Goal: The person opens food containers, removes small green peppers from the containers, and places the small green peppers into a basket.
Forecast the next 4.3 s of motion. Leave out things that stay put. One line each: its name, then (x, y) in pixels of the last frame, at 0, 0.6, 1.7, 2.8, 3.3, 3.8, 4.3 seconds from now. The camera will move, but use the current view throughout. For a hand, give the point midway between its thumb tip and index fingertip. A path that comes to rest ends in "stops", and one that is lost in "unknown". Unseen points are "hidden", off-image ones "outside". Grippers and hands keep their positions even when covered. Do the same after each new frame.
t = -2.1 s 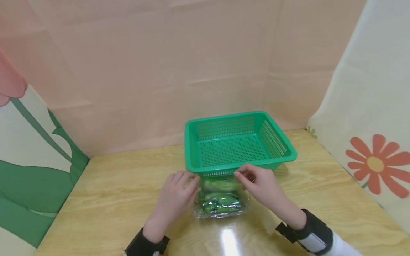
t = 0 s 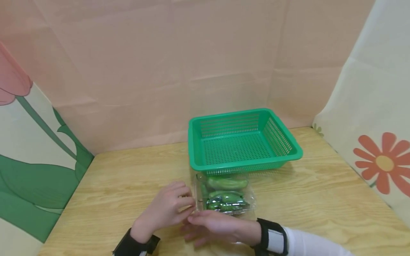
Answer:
left hand: (205, 208) (206, 214) (209, 214) (213, 213) (209, 212) (229, 208) (249, 209)
right hand: (196, 221) (201, 220) (209, 215) (210, 216) (214, 218) (236, 219) (257, 221)

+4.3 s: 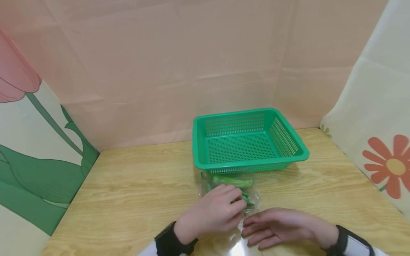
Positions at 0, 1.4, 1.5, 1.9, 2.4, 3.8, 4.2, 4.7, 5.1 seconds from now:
clear plastic clamshell container: (231, 193) (228, 193) (228, 194) (228, 194) (228, 193) (230, 193) (233, 194) (235, 196) (241, 198)
plump light green pepper: (233, 182) (232, 183) (232, 182) (232, 182) (232, 182) (233, 183) (235, 184) (237, 185) (245, 187)
left hand: (253, 210) (273, 205) (272, 206) (271, 204) (271, 203) (275, 201) (268, 201) (264, 206) (263, 203)
right hand: (261, 222) (273, 210) (272, 210) (271, 210) (271, 212) (274, 209) (279, 206) (286, 202) (292, 200)

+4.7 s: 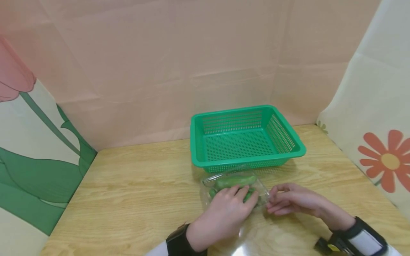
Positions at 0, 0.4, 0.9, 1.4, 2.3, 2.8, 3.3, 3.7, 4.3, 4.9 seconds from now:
clear plastic clamshell container: (233, 193) (239, 195) (247, 201) (248, 205) (241, 209) (233, 209) (227, 204) (221, 200) stops
plump light green pepper: (235, 182) (243, 183) (246, 186) (243, 195) (242, 200) (239, 201) (235, 196) (231, 192) (231, 190) (232, 188)
small dark green pepper: hidden hidden (263, 201) (265, 199) (264, 198) (260, 196) (254, 191) (250, 186) (250, 184) (250, 182)
left hand: (261, 202) (261, 199) (262, 194) (245, 181) (219, 181) (197, 192) (185, 205) (182, 205) (185, 211) (190, 214)
right hand: (283, 198) (289, 196) (292, 193) (290, 189) (283, 187) (277, 184) (272, 179) (267, 176) (267, 174) (267, 172)

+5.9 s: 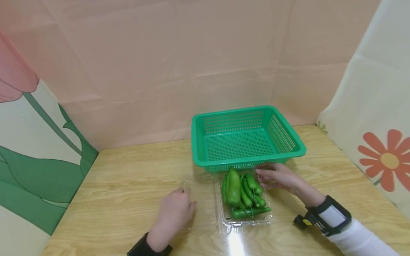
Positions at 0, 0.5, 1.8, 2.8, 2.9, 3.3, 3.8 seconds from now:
left hand: (203, 198) (225, 201) (234, 206) stops
right hand: (267, 170) (268, 172) (256, 174) (244, 181) (243, 182) (240, 184) (238, 186)

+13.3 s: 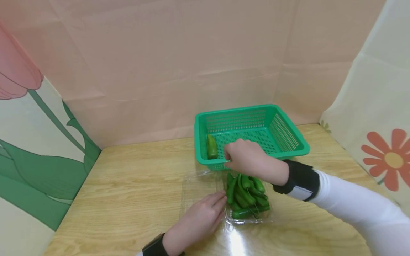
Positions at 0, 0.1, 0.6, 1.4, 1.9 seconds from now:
small dark green pepper: (246, 181) (246, 181) (248, 181) (250, 180) (257, 179)

